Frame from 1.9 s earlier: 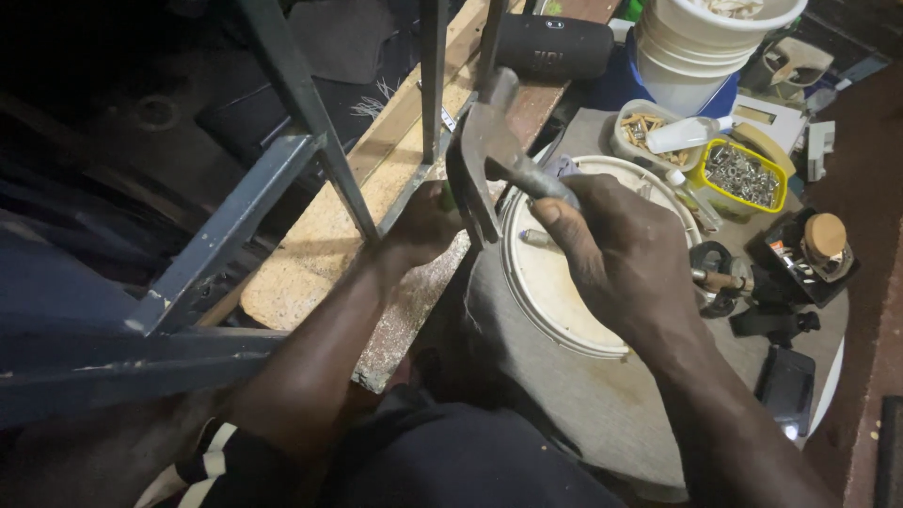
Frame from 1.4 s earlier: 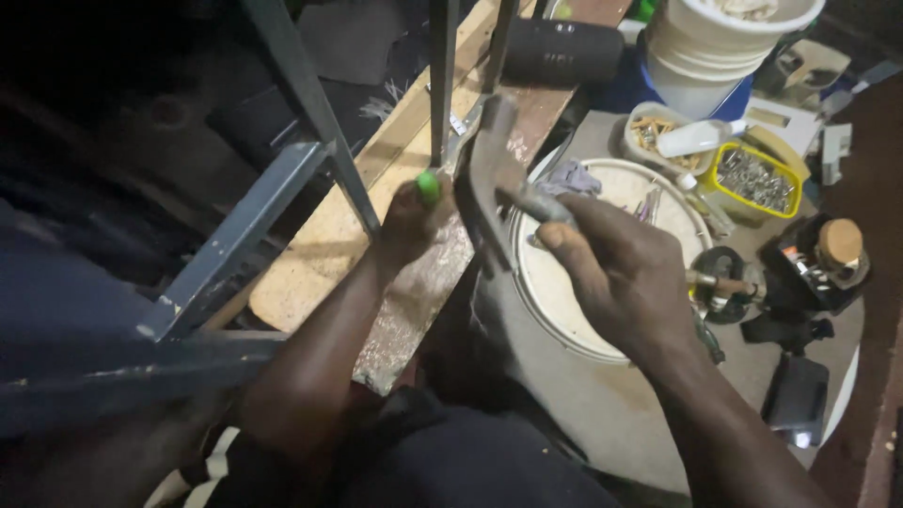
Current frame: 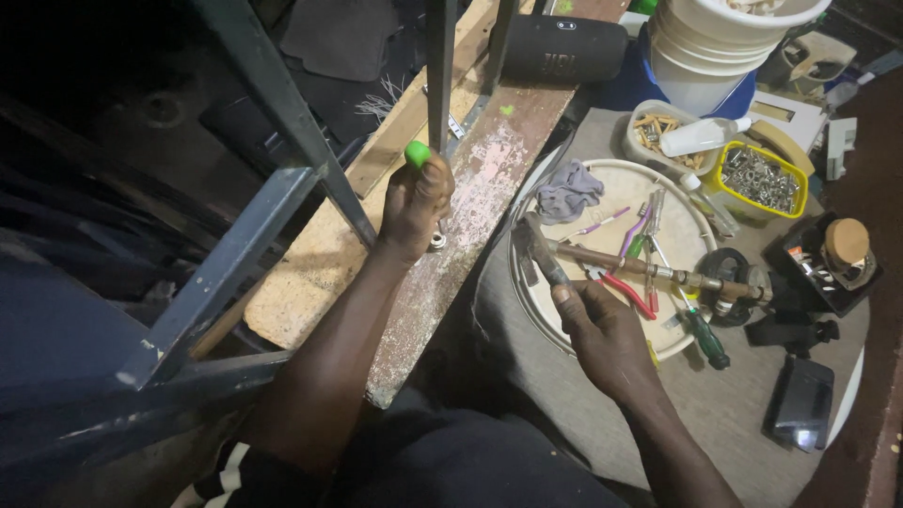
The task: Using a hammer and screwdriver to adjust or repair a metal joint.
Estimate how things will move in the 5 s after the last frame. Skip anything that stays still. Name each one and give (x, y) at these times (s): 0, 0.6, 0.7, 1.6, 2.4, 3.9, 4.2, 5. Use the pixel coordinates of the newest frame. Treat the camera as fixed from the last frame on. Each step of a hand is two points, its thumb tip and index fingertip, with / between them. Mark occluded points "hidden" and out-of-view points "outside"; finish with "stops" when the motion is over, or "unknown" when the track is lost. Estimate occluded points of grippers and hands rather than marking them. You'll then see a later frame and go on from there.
metal claw hammer: (550, 268) (552, 268) (553, 269) (489, 174) (518, 174) (555, 214) (521, 248) (586, 311)
screwdriver with bright green handle: (420, 162) (426, 166) (426, 166) hidden hidden hidden (422, 181) (495, 269)
left hand: (431, 170)/(440, 188) (438, 175)/(444, 191) (438, 175)/(442, 192) (464, 179)/(469, 171) (491, 183)/(478, 199) (480, 198)/(480, 184) (487, 190)/(486, 203) (524, 274)/(510, 280)
right hand: (560, 290)/(557, 302) (561, 292)/(561, 303) (560, 293)/(559, 311) (522, 189)/(526, 148) (543, 214)/(541, 170) (549, 255)/(558, 211) (547, 279)/(550, 244) (585, 326)/(592, 312)

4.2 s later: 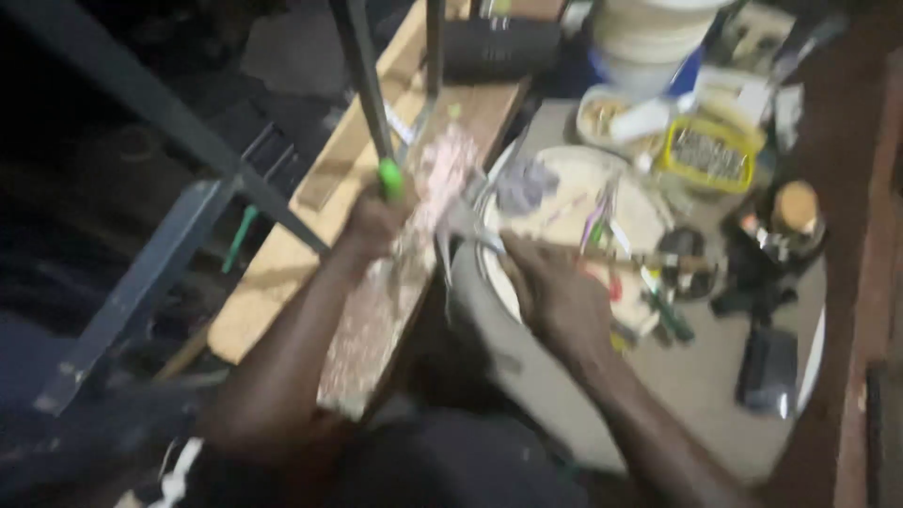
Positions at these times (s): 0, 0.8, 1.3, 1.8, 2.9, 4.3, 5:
metal claw hammer: (490, 241) (570, 300) (583, 312) stops
screwdriver with bright green handle: (391, 183) (469, 265) (494, 314) (491, 314) (515, 297) (491, 274) (501, 262)
small metal joint fitting: (401, 247) (401, 247) (401, 247) (417, 233) (406, 204) (417, 228) (419, 227)
left hand: (455, 187)/(456, 201) (498, 267)/(485, 274) (500, 312)/(494, 307) (403, 187)/(430, 207) (371, 162)/(405, 183) (401, 175)/(421, 207) (407, 180)/(424, 204)
right hand: (519, 270)/(521, 236) (571, 315)/(576, 301) (503, 332)/(517, 292) (505, 353)/(509, 310) (519, 314)/(529, 336) (521, 318)/(503, 279) (538, 307)/(512, 273)

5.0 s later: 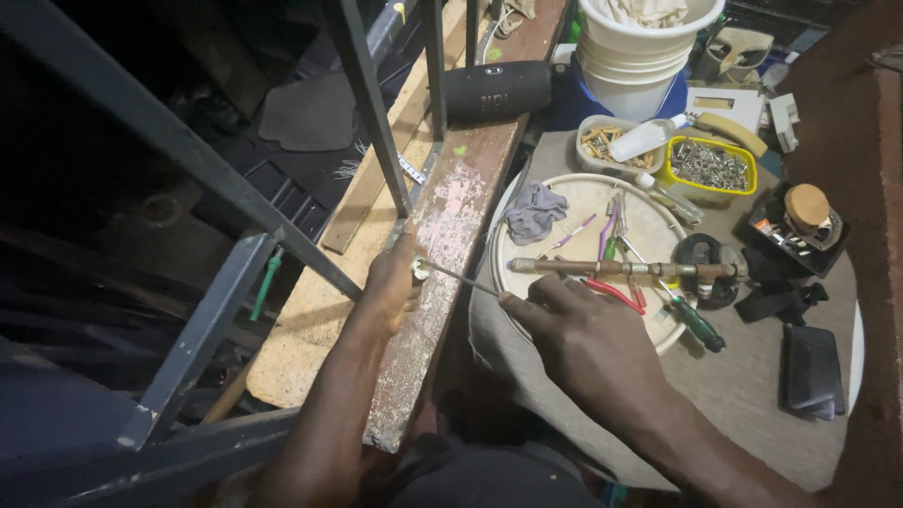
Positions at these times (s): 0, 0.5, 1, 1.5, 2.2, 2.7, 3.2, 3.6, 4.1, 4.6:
screwdriver with bright green handle: (498, 294) (500, 286) (504, 281) (543, 279) (521, 287) (498, 293) (532, 295) (556, 287) (557, 282) (514, 301)
small metal joint fitting: (419, 270) (420, 299) (421, 288) (430, 315) (430, 282) (431, 283) (434, 334) (416, 283) (423, 280) (426, 284)
left hand: (404, 228)/(422, 248) (424, 261)/(427, 288) (423, 249)/(435, 275) (456, 275)/(437, 315) (426, 245)/(435, 275) (420, 246)/(434, 283) (452, 291)/(436, 324) (418, 244)/(421, 279) (422, 251)/(427, 284) (419, 252)/(430, 281)
right hand: (538, 331)/(510, 302) (536, 305)/(522, 290) (537, 299)/(516, 283) (555, 296)/(535, 283) (550, 312)/(530, 292) (537, 327)/(509, 300) (544, 307)/(539, 300) (576, 300)/(567, 290) (578, 307)/(558, 274) (544, 335)/(525, 299)

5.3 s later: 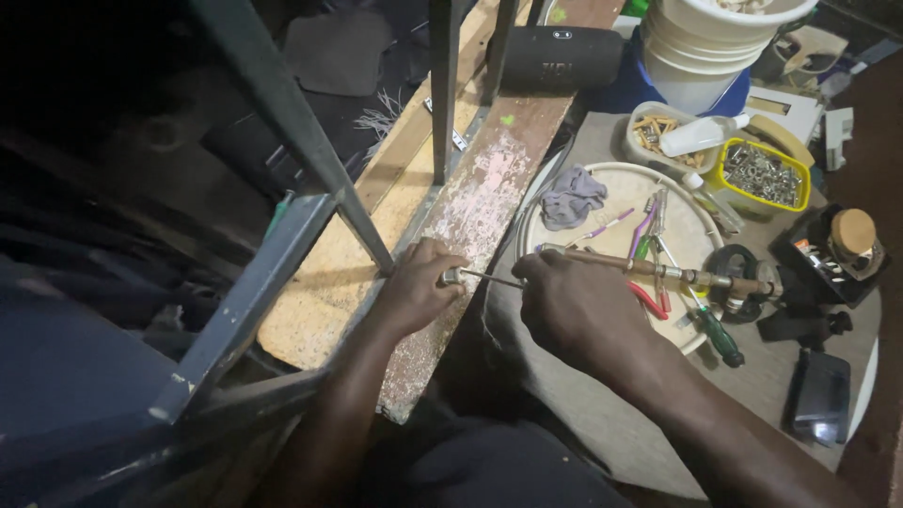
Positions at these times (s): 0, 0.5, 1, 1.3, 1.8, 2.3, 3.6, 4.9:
screwdriver with bright green handle: (516, 284) (478, 265) (470, 266) (455, 260) (436, 253) (420, 228) (408, 224) (404, 222)
left hand: (462, 294)/(466, 266) (455, 283)/(463, 255) (450, 283)/(467, 231) (504, 287)/(494, 296) (445, 261)/(453, 258) (442, 241)/(437, 189) (429, 206)/(430, 241) (429, 212)/(431, 236)
right hand: (535, 287)/(527, 280) (504, 274)/(499, 269) (501, 286)/(481, 264) (489, 317)/(489, 278) (467, 302)/(476, 257) (447, 280)/(440, 271) (447, 290)/(440, 263) (567, 293)/(580, 273)

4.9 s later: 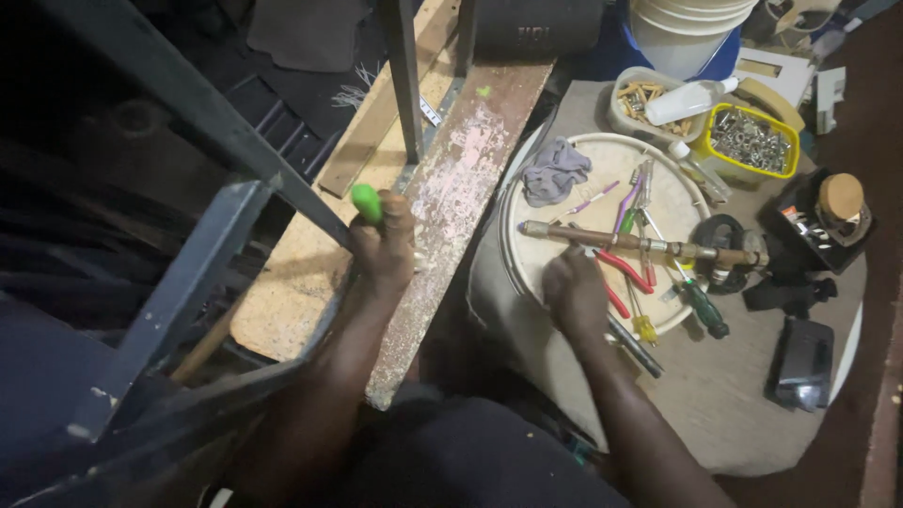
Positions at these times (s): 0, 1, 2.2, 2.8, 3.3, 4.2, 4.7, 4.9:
metal claw hammer: (610, 322) (581, 298) (545, 304) (547, 310) (563, 313) (565, 319) (567, 300) (578, 280)
screwdriver with bright green handle: (372, 212) (364, 203) (412, 264) (402, 252) (373, 208) (392, 213) (414, 214) (422, 208)
left hand: (397, 201)/(404, 225) (387, 208)/(392, 222) (434, 267)/(398, 241) (422, 257)/(407, 237) (403, 195)/(394, 222) (426, 193)/(413, 232) (450, 208)/(428, 235) (458, 205)/(428, 233)
right hand: (553, 275)/(566, 254) (579, 312)/(586, 304) (526, 313)/(542, 333) (531, 321)/(543, 334) (546, 324)/(556, 340) (546, 329)/(555, 344) (556, 315)/(562, 321) (569, 299)/(566, 295)

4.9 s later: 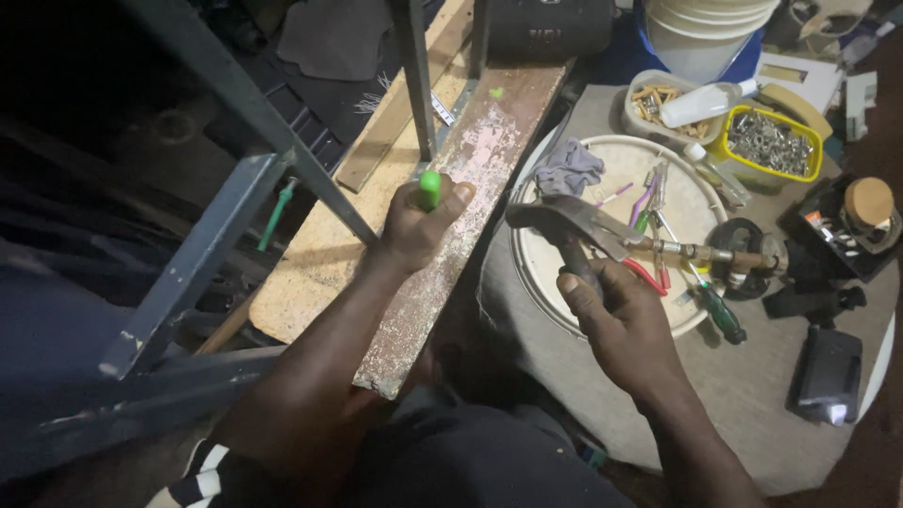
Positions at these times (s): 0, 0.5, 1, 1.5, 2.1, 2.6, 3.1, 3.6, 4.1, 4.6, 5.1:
metal claw hammer: (576, 258) (527, 217) (564, 210) (543, 202) (538, 198) (537, 196) (538, 195) (533, 199) (513, 215) (509, 210) (502, 207)
screwdriver with bright green handle: (429, 193) (469, 242) (487, 243) (478, 224) (479, 218) (480, 217) (479, 217) (478, 219) (470, 224) (466, 224) (461, 221)
small metal joint fitting: hidden hidden (421, 258) (432, 221) stops
left hand: (464, 192)/(434, 219) (494, 270)/(494, 243) (431, 272)/(410, 224) (439, 233)/(436, 204) (438, 234)/(436, 207) (442, 233)/(438, 210) (440, 234)/(439, 209) (438, 235)/(439, 212) (448, 236)/(442, 207) (439, 231)/(438, 195) (439, 230)/(439, 198)
right hand: (569, 283)/(567, 281) (468, 245)/(487, 206) (524, 239)/(531, 220) (512, 225)/(516, 207) (516, 223)/(510, 207) (512, 220)/(507, 204) (511, 217)/(510, 200) (509, 223)/(505, 208) (493, 237)/(485, 215) (491, 227)/(488, 201) (489, 229)/(481, 203)

